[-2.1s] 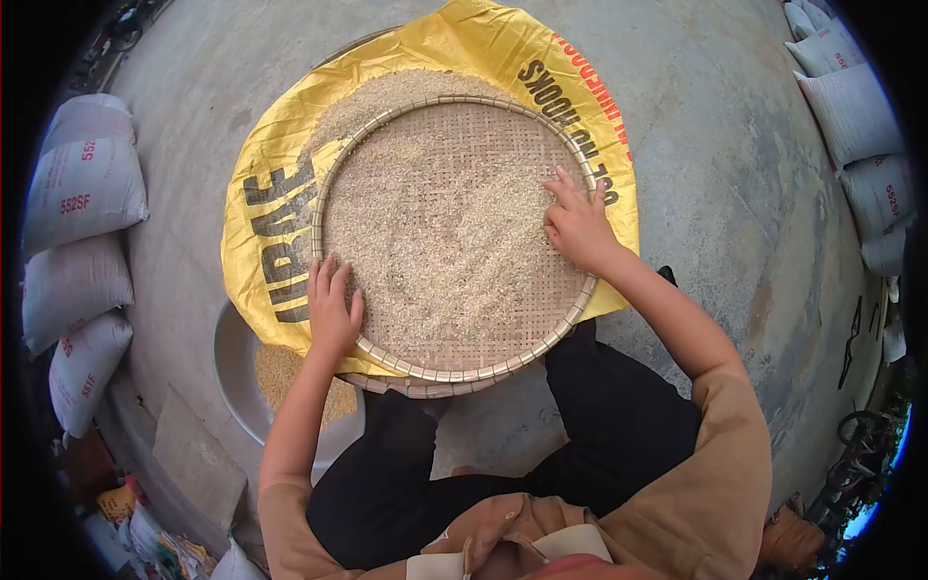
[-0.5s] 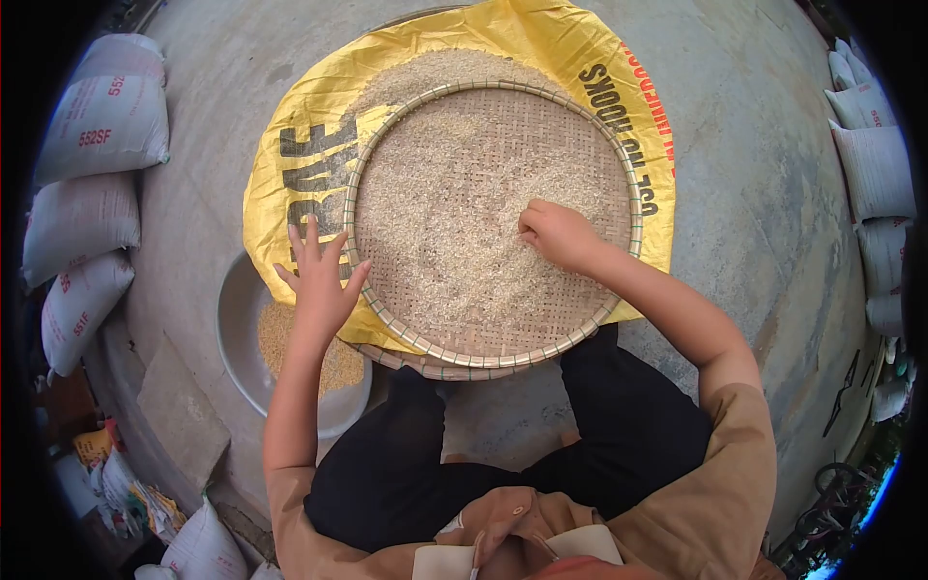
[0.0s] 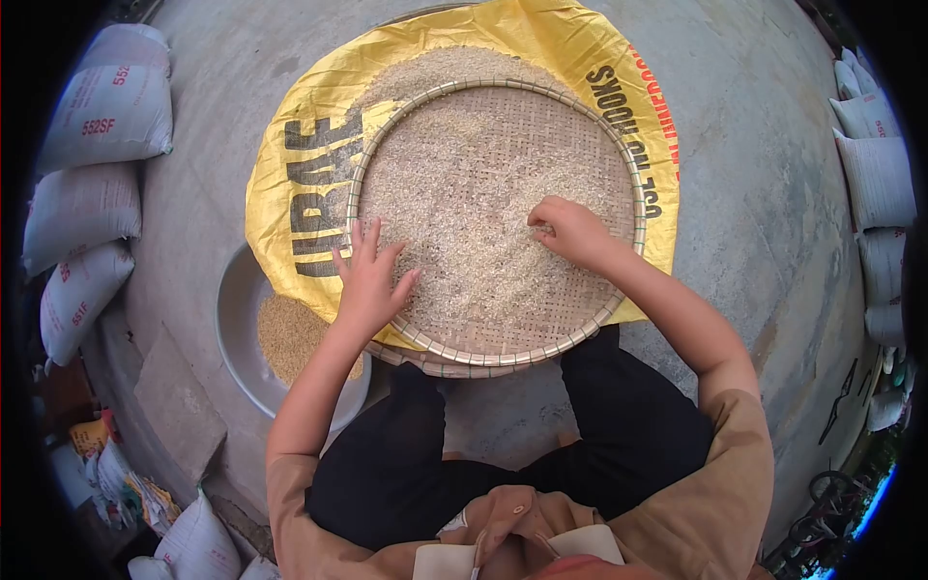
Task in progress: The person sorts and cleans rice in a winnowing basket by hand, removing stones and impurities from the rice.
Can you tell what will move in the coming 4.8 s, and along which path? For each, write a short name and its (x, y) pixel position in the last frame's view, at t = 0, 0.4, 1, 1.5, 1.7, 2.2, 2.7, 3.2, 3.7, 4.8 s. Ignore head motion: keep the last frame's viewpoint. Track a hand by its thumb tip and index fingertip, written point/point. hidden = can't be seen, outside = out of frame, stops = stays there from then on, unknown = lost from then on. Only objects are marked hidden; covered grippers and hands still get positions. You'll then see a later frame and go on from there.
left hand: (413, 275)/(400, 248) (410, 275)/(396, 250) (416, 275)/(400, 239) (445, 250)/(453, 248) (456, 263)/(454, 252) (472, 258)/(468, 253) (263, 302)/(252, 296) (470, 263)/(473, 248) (474, 265)/(476, 250) (478, 251)/(476, 243)
right hand: (535, 235)/(536, 226) (533, 236)/(538, 231) (537, 227)/(541, 221) (506, 233)/(507, 226) (567, 199)/(568, 187) (608, 184)/(623, 149) stops

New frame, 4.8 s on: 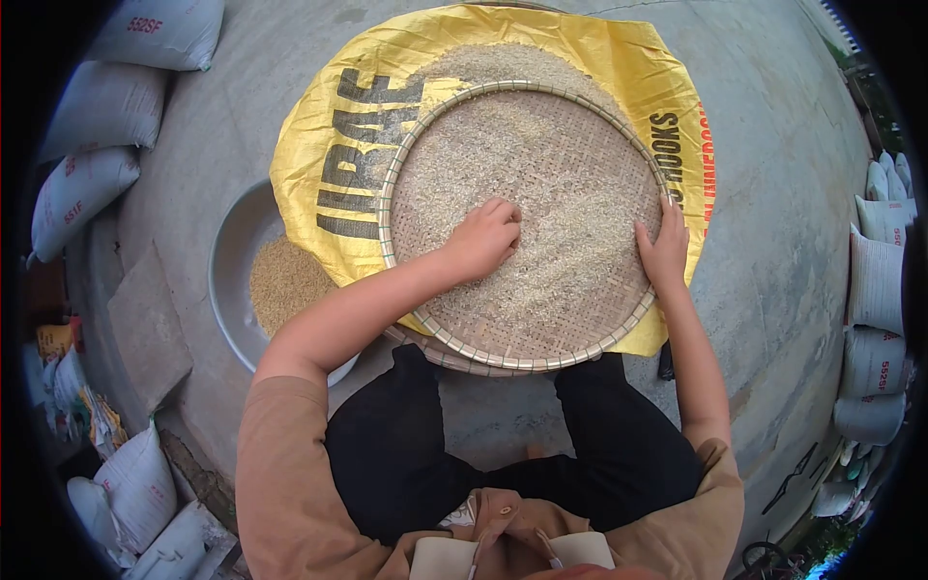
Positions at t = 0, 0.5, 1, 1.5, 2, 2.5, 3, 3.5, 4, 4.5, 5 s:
left hand: (510, 251)/(510, 244) (510, 251)/(510, 243) (506, 237)/(506, 229) (421, 178)/(441, 178) (458, 206)/(454, 202) (455, 203)/(448, 200) (439, 184)/(423, 198) (446, 206)/(433, 203) (462, 215)/(454, 207) (417, 175)/(417, 188) (414, 163)/(412, 180)

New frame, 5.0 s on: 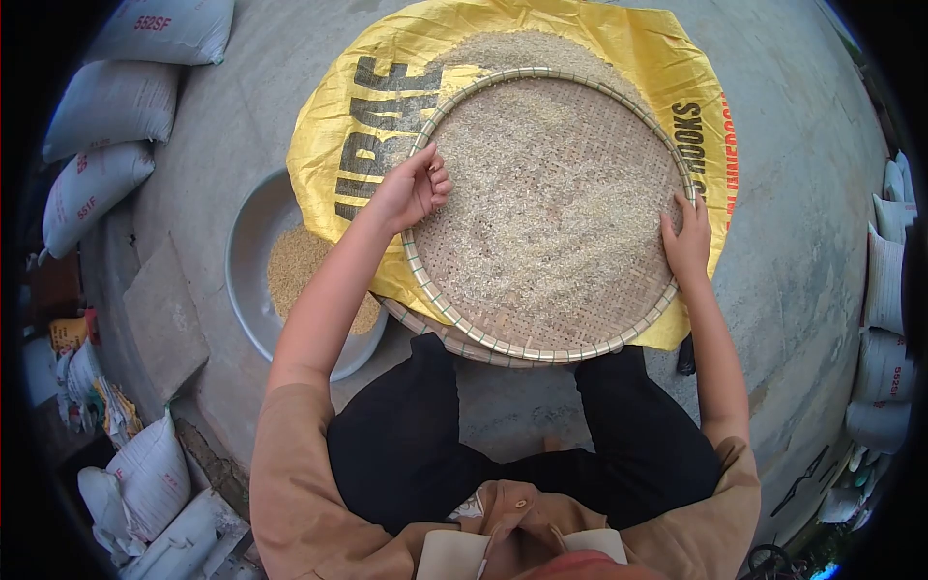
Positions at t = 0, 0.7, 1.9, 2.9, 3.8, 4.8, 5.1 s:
left hand: (434, 149)/(433, 167) (455, 173)/(446, 172) (445, 163)/(444, 170) (489, 165)/(507, 167) (516, 173)/(508, 170) (509, 167)/(509, 173) (503, 169)/(508, 182)

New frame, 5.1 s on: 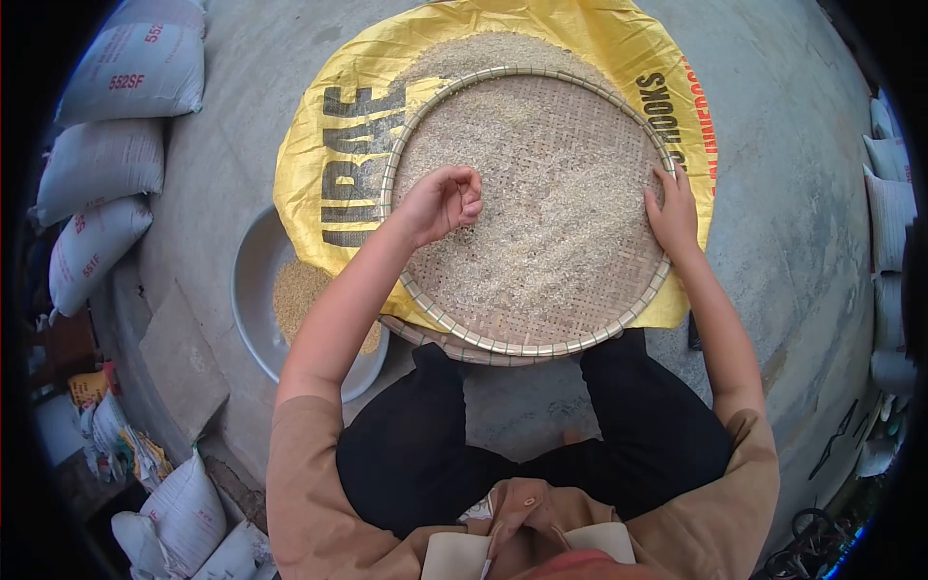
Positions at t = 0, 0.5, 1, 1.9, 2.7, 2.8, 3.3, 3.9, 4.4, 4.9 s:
left hand: (469, 174)/(475, 186) (522, 162)/(517, 158) (532, 168)/(520, 165) (282, 255)/(287, 262) (306, 259)/(292, 246) (356, 231)/(391, 224) (303, 268)/(297, 276) (364, 256)/(325, 234) (367, 257)/(332, 237) (367, 255)/(335, 238)
right hand: (648, 192)/(657, 168) (648, 192)/(657, 167) (648, 191)/(662, 166) (584, 205)/(588, 197) (528, 202)/(535, 195) (453, 243)/(453, 231) (597, 205)/(597, 197) (577, 236)/(584, 231) (354, 279)/(345, 272) (582, 225)/(580, 215)

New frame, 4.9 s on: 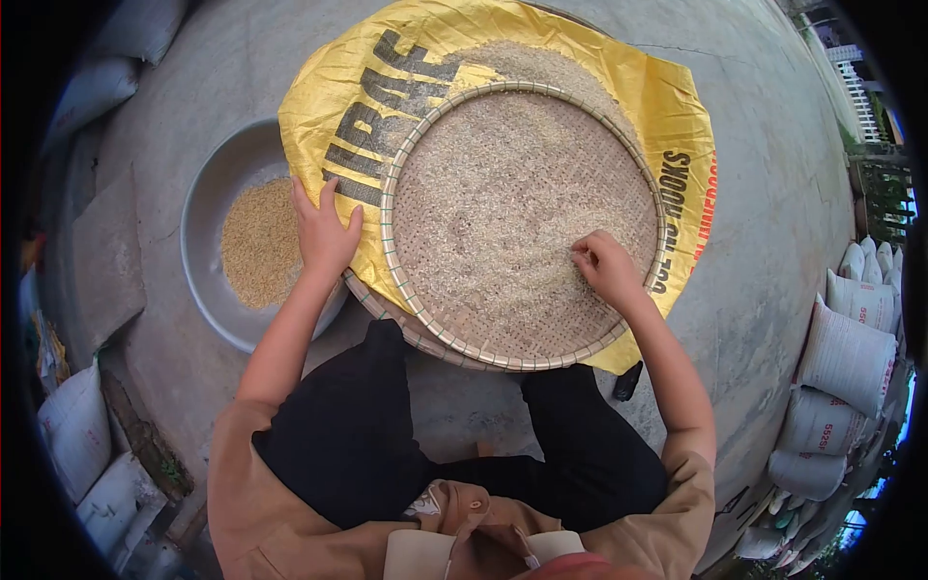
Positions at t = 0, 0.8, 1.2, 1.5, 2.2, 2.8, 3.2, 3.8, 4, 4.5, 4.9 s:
right hand: (577, 258)/(578, 249) (572, 249)/(579, 248) (452, 207)/(439, 204) (530, 268)/(526, 263) (518, 312)/(519, 308) (538, 245)/(523, 231) (497, 241)/(487, 226) (435, 243)/(421, 223) (465, 235)/(445, 200) (579, 292)/(582, 281) (557, 300)/(561, 290)

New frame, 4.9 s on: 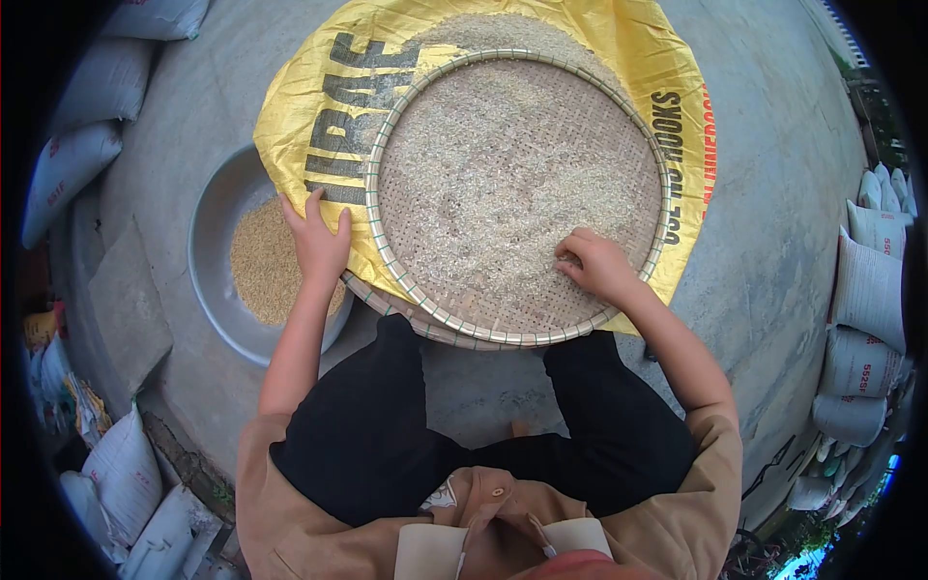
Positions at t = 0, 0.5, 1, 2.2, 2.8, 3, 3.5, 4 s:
right hand: (561, 267)/(564, 256) (570, 249)/(573, 243) (590, 265)/(594, 255) (576, 241)/(570, 229) (626, 223)/(621, 209) (628, 219)/(621, 203) (618, 218)/(609, 210) (622, 227)/(614, 219)

